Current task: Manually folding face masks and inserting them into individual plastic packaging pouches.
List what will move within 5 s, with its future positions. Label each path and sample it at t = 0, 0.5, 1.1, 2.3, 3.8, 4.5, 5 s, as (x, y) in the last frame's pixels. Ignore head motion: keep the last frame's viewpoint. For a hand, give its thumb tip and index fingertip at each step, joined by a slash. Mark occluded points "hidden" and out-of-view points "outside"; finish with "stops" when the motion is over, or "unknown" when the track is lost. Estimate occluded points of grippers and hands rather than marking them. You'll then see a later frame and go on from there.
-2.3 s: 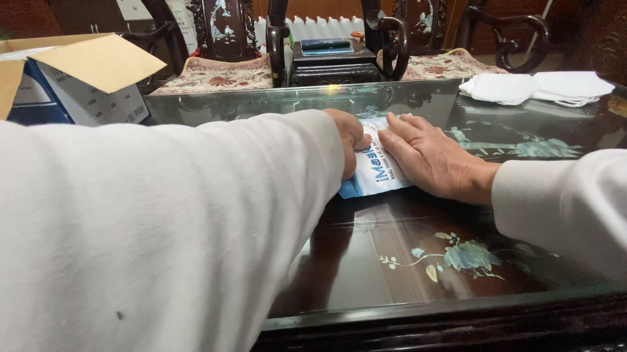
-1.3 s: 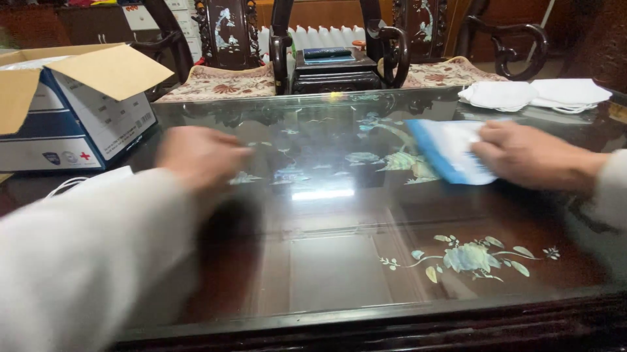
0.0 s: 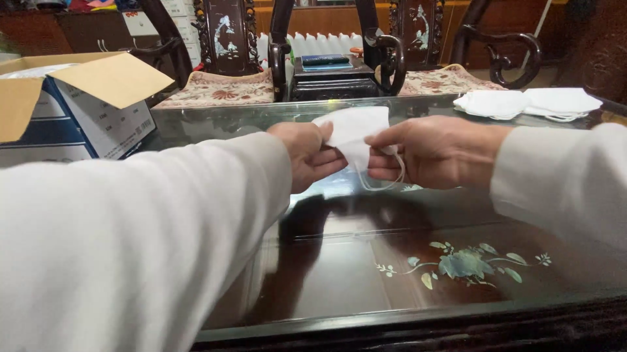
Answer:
blue and white plastic mask pouch: hidden hidden hidden (490, 154) (364, 154) (378, 168) (371, 173)
white face mask: (353, 135) (348, 148) (350, 139) (350, 161) (355, 161) (341, 171) hidden
left hand: (337, 121)/(324, 137) (342, 154)/(335, 165) (337, 155)/(335, 160) (337, 157)/(334, 157) (347, 144)/(345, 148) (371, 141)/(355, 156) (353, 175)/(350, 163)
right hand: (368, 139)/(365, 147) (365, 155)/(362, 157) (368, 144)/(361, 154) (480, 155)/(492, 160) (366, 146)/(371, 160) (371, 128)/(384, 125) (364, 145)/(363, 130)

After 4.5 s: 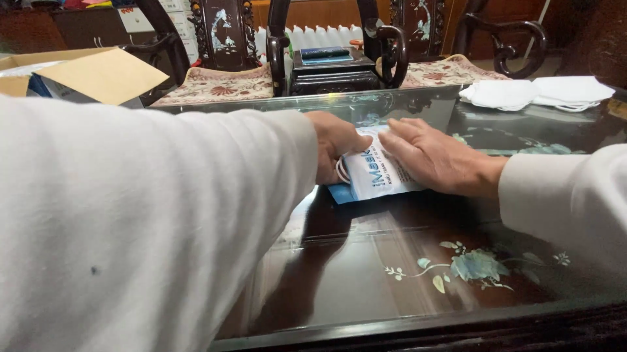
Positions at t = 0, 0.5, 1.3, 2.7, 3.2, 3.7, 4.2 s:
blue and white plastic mask pouch: (382, 166) (374, 171) (376, 153) hidden (18, 58) stops
stack of white face masks: (498, 94) (498, 94) (498, 94) (498, 94) (495, 94) (490, 104) (494, 121)
left hand: (374, 137)/(356, 152) (355, 173)/(352, 160) (325, 138)/(316, 138) (153, 28)/(153, 37) (272, 162)/(260, 158) stops
right hand: (374, 124)/(387, 120) (366, 142)/(365, 125) (436, 153)/(421, 151) (476, 140)/(476, 123) (505, 80)/(517, 96) (482, 104)/(488, 102) (477, 127)/(498, 125)

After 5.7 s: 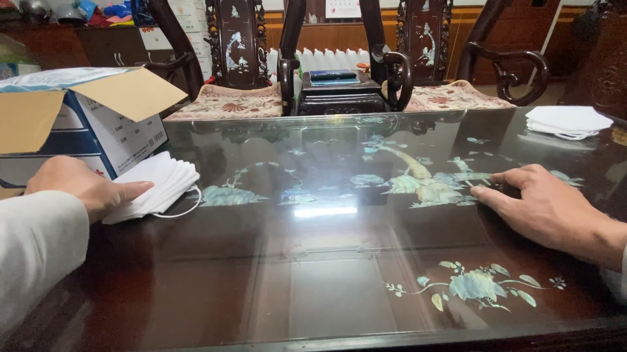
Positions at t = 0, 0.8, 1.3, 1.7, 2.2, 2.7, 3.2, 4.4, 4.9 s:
stack of white face masks: (152, 186) (179, 176) stops
white face mask: (145, 178) (370, 139) (370, 154) (374, 146) (370, 178) (370, 180) (369, 181) (363, 188) (378, 192)
left hand: (153, 187)/(101, 206) (341, 109)/(345, 140) (361, 171)/(360, 181) (357, 174)/(354, 181) (350, 158)/(346, 166) (356, 166)/(346, 176) (354, 163)/(341, 174) (366, 155)/(366, 171) (391, 169)/(398, 167)
right hand: (474, 188)/(492, 184) (371, 150)/(380, 157) (380, 173)/(378, 177) (383, 166)/(377, 173) (384, 167)/(390, 164) unknown

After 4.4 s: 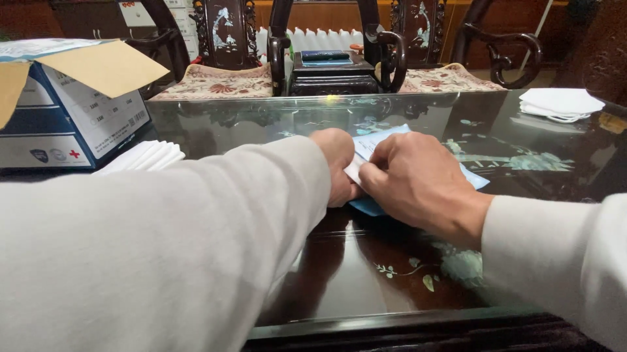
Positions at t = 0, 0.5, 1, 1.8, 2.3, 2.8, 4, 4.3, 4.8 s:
white face mask: (355, 169) (370, 174) hidden hidden hidden hidden hidden hidden hidden
blue and white plastic mask pouch: (407, 166) (415, 172) (415, 176) (419, 167) (550, 158) (550, 146) stops
white face mask: hidden hidden hidden hidden (127, 160) (157, 87) (355, 136) (367, 142) (363, 162)
left hand: (359, 135)/(358, 152) (384, 150)/(391, 148) (370, 186)/(360, 172) (340, 155)/(323, 156) (137, 174)/(88, 188) (139, 92)/(143, 101) (348, 154)/(350, 164) (341, 156)/(338, 158) (341, 133)/(339, 149)
right hand: (366, 166)/(364, 180) (385, 147)/(372, 166) (383, 149)/(372, 139) (391, 163)/(376, 163) (537, 157)/(531, 160) (538, 121)/(558, 108) (365, 156)/(363, 156) (378, 140)/(364, 149) (370, 152)/(378, 150)

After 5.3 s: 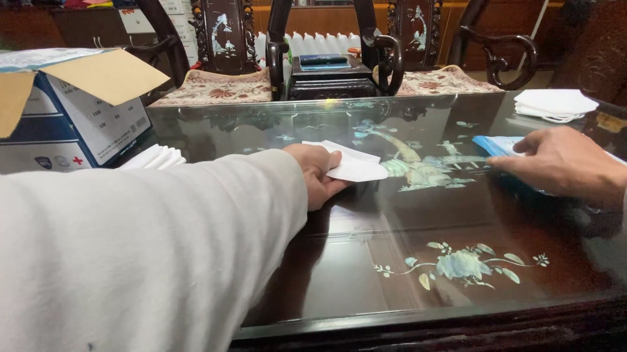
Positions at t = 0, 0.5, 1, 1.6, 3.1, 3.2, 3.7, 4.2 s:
blue and white plastic mask pouch: (519, 156) (493, 157) (421, 159) (403, 173) (512, 162) (511, 164) (509, 162) (503, 169)
white face mask: (350, 163) (356, 155) (387, 162) (371, 171) hidden hidden hidden hidden
white face mask: hidden hidden hidden hidden hidden hidden (126, 169) (312, 103)
left hand: (340, 159)/(333, 158) (342, 149)/(336, 144) (377, 150)/(364, 155) (386, 152)/(378, 146) (226, 151)/(227, 146) (159, 153)/(143, 159) (126, 189)/(84, 185) (282, 103)/(276, 107)
right hand: (488, 158)/(518, 154) (491, 156)/(496, 167) (407, 139)/(401, 148) (384, 149)/(379, 138) (509, 159)/(521, 181) (508, 159)/(516, 181) (508, 159)/(507, 176) (453, 96)/(453, 106)

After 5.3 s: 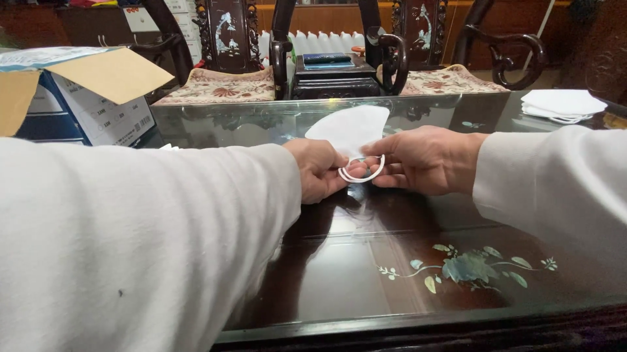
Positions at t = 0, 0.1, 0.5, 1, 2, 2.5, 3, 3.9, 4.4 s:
blue and white plastic mask pouch: (511, 171) (511, 171) (511, 171) (511, 171) (440, 162) (413, 180) (410, 184) (518, 166) (526, 163)
white face mask: (350, 132) (351, 128) (365, 153) (358, 164) (394, 169) (373, 175) hidden hidden hidden
left hand: (348, 157)/(349, 164) (347, 156)/(347, 164) (332, 150)/(341, 155) (344, 158)/(346, 153) (385, 163)/(381, 158) (388, 138)/(378, 159) (378, 191)/(376, 170) (167, 137)/(154, 134) (143, 186)/(104, 168)
right hand: (363, 155)/(365, 159) (364, 154)/(364, 157) (373, 148)/(366, 155) (448, 134)/(460, 122) (417, 153)/(415, 166) (395, 144)/(406, 136) (404, 152)/(392, 134) (519, 162)/(518, 153) (526, 158)/(528, 151)

